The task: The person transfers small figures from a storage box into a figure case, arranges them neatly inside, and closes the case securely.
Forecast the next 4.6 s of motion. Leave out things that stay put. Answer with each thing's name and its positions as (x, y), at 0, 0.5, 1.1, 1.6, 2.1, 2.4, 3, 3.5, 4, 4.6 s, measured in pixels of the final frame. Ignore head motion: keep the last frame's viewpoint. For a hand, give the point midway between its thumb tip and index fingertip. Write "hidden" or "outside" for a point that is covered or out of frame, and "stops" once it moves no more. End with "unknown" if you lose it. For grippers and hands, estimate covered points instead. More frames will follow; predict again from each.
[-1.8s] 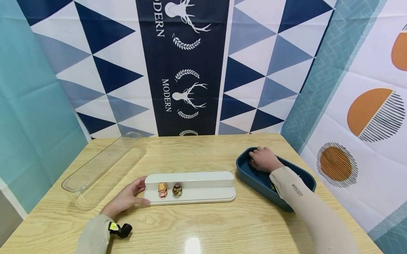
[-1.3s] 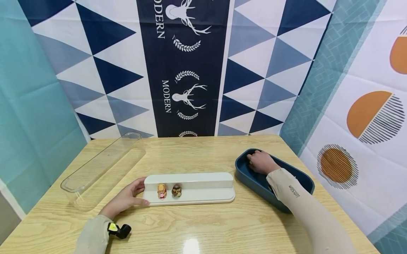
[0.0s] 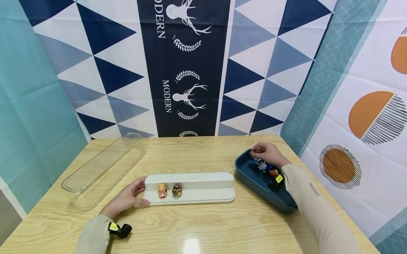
brown-haired figurine with blue and white base: (252, 153) (251, 151) (243, 149) (233, 152) (224, 157) (217, 161) (205, 168) (199, 174) (194, 182) (191, 189)
right hand: (258, 153) (257, 147) (252, 145) (243, 148) (233, 153) (226, 156) (214, 165) (206, 169) (199, 179) (196, 187)

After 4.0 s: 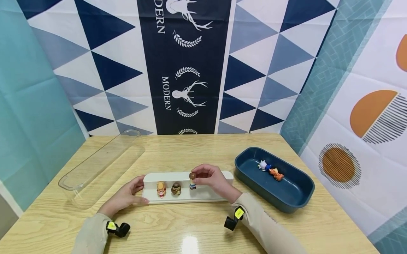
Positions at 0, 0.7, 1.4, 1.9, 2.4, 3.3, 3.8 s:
brown-haired figurine with blue and white base: (193, 181) (190, 188) stops
right hand: (198, 177) (195, 186) (194, 189) (196, 187) (196, 186) (203, 183) (216, 179)

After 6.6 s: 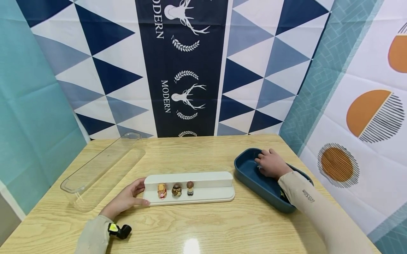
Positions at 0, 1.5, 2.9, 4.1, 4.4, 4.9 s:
white and blue figurine: hidden (261, 165) (245, 153) (222, 165) (217, 170) (211, 177)
right hand: (265, 166) (263, 165) (253, 147) (232, 162) (227, 166) (220, 173)

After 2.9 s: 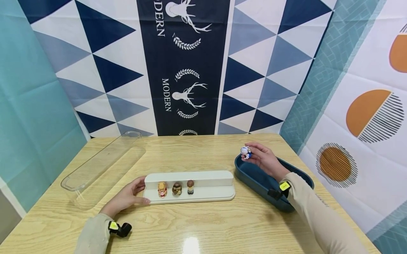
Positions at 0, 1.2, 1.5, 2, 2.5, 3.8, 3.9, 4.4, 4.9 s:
white and blue figurine: (246, 153) (223, 164) (218, 169) (211, 177) (206, 184) (202, 189) stops
right hand: (254, 146) (233, 162) (228, 166) (221, 172) (214, 179) (210, 189) stops

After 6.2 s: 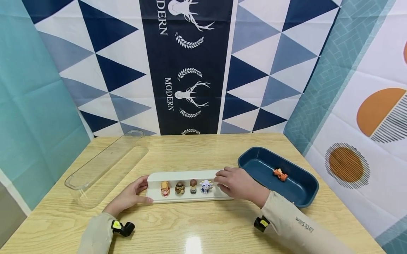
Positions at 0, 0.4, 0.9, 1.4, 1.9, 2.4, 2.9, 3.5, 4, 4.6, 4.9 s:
orange figurine: (280, 174) (280, 174) (280, 174) (280, 174) (280, 174) (280, 174) hidden hidden hidden (274, 166) (270, 161)
right hand: (222, 184) (229, 179) (243, 169) (252, 161) (263, 157) (275, 161) (274, 167) (275, 171) (279, 173) (276, 165) (271, 158)

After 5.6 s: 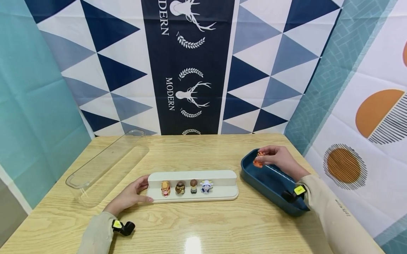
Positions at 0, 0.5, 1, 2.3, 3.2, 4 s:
orange figurine: (259, 159) (250, 161) (243, 165) (228, 179) (221, 186) (223, 186)
right hand: (265, 155) (257, 156) (248, 160) (233, 174) (225, 187) (226, 187)

